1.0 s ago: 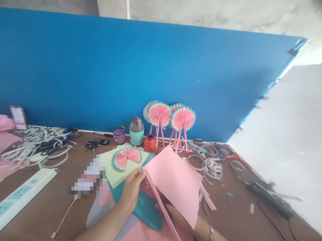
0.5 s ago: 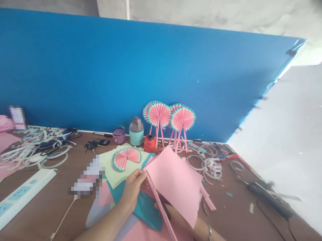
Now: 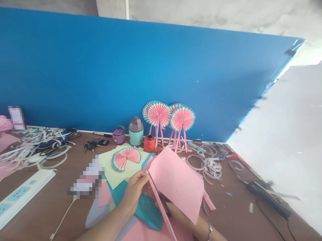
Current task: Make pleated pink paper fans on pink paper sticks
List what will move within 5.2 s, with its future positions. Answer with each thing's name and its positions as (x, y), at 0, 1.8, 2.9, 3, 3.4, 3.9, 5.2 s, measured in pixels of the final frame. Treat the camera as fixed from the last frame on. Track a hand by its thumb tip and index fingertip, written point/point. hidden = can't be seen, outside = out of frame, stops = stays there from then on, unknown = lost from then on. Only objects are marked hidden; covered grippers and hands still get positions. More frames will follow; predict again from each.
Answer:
pleated pink paper fan with blue rim: (126, 158) (126, 158) (126, 158) (126, 158) (126, 158) (129, 158) (155, 168)
pink paper stick: (162, 204) (142, 173) (155, 180) (155, 180) (161, 172) (164, 173) (168, 177)
pink paper sheet: (178, 181) (173, 187) stops
black-handled scissors: (164, 204) (169, 217) (173, 192) stops
left hand: (150, 175)/(148, 183) (128, 158)/(124, 159) (144, 167)/(144, 173) (145, 167)/(145, 175) (126, 158)/(127, 155) (123, 169)/(129, 157) (142, 170)/(138, 158)
right hand: (157, 202)/(162, 213) (166, 208)/(168, 209) (151, 176)/(151, 183) (152, 177)/(152, 184) (159, 173)/(157, 178) (159, 170)/(152, 173) (157, 161)/(157, 168)

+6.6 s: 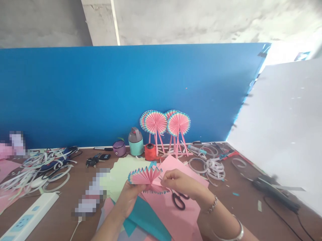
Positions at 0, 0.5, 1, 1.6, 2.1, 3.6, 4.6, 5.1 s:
pleated pink paper fan with blue rim: (149, 179) (148, 179) (147, 179) (149, 180) (142, 175) (141, 166) (154, 170) (156, 171)
pink paper stick: (175, 187) (174, 187) (174, 189) (175, 191) hidden (147, 209) (139, 216) (142, 213)
left hand: (147, 184)/(148, 176) (147, 184)/(148, 175) (148, 184)/(149, 174) (149, 185)/(150, 176) (143, 181)/(144, 174) (145, 182)/(144, 177) (151, 186)/(154, 181) (146, 177)/(153, 179)
right hand: (164, 184)/(169, 189) (162, 183)/(170, 190) (162, 185)/(169, 190) (159, 188)/(167, 192) unknown

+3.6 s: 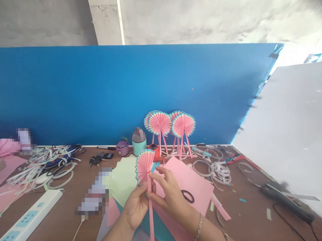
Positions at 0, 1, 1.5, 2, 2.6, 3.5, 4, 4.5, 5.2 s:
pleated pink paper fan with blue rim: (146, 167) (160, 172) (162, 172) (160, 171) (149, 169) (149, 169) (152, 166) (154, 164) (161, 156)
pink paper stick: (151, 211) (143, 218) (146, 214) (128, 207) (109, 203) (118, 191) (119, 189) (117, 177) (133, 183)
left hand: (148, 183)/(148, 178) (155, 187)/(158, 183) (150, 178)/(157, 180) (157, 186)/(156, 186) (142, 176)/(145, 191) (145, 177)/(148, 184) (142, 173)/(147, 181) (134, 170)/(138, 179) (146, 181)/(138, 170)
right hand: (151, 193)/(149, 176) (155, 183)/(155, 181) (163, 171)/(164, 180) (161, 171)/(162, 174) (161, 176)/(160, 176) (158, 183)/(158, 184) (160, 178)/(162, 178) (162, 176)/(164, 177) (167, 166)/(166, 167)

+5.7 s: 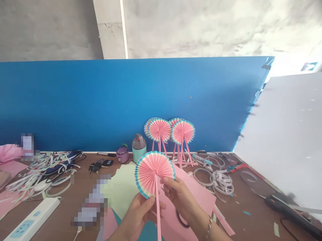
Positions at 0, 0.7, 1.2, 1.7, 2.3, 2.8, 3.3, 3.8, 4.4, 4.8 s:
pleated pink paper fan with blue rim: (155, 173) (142, 174) (141, 181) (138, 186) stops
pink paper stick: (158, 211) (138, 211) (129, 217) (132, 206) hidden hidden hidden hidden hidden hidden
thin white tape roll: (204, 176) (204, 176) (204, 176) (202, 176) (176, 174) (160, 185) (161, 188) stops
left hand: (154, 194)/(157, 196) (139, 180)/(138, 180) (135, 183)/(132, 172) (160, 224)/(167, 210) (155, 202)/(158, 187) (153, 200)/(154, 181) (151, 196)/(151, 181) (150, 193)/(151, 193) (146, 189)/(145, 191) (145, 189)/(139, 185)
right hand: (164, 179)/(165, 181) (173, 175)/(171, 178) (184, 175)/(182, 172) (195, 181)/(190, 179) (177, 176)/(175, 178) (165, 194)/(165, 197) (164, 197)/(164, 203) (164, 202)/(165, 210) (162, 191)/(168, 202) (163, 192)/(165, 203)

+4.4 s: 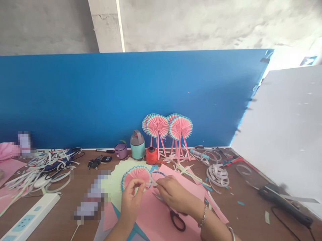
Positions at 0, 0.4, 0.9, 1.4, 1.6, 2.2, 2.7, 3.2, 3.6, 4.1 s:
pleated pink paper fan with blue rim: (136, 181) (136, 181) (136, 181) (136, 181) (136, 181) (136, 181) (136, 181) (139, 178) (140, 181) (145, 180)
thin white tape roll: (158, 182) (158, 183) (158, 180) (159, 179) (159, 180) (167, 175) (186, 176) stops
short piece of white tape: hidden hidden (148, 183) (148, 183) (148, 184) (138, 177) (147, 182) hidden hidden hidden
left hand: (144, 183)/(143, 185) (143, 183)/(137, 179) (142, 182)/(135, 178) (141, 183)/(135, 181) (141, 184)/(135, 182) (130, 178)/(124, 176) (143, 181)/(142, 175) (135, 182)/(138, 172) (133, 187)/(138, 182) (139, 188)/(142, 186)
right hand: (159, 184)/(165, 194) (161, 186)/(162, 195) (162, 184)/(160, 193) (164, 184)/(168, 191) (163, 184)/(166, 192) (167, 176)/(162, 180) (161, 185)/(156, 176) (165, 182)/(162, 186) (158, 191)/(156, 184) (157, 188)/(155, 183)

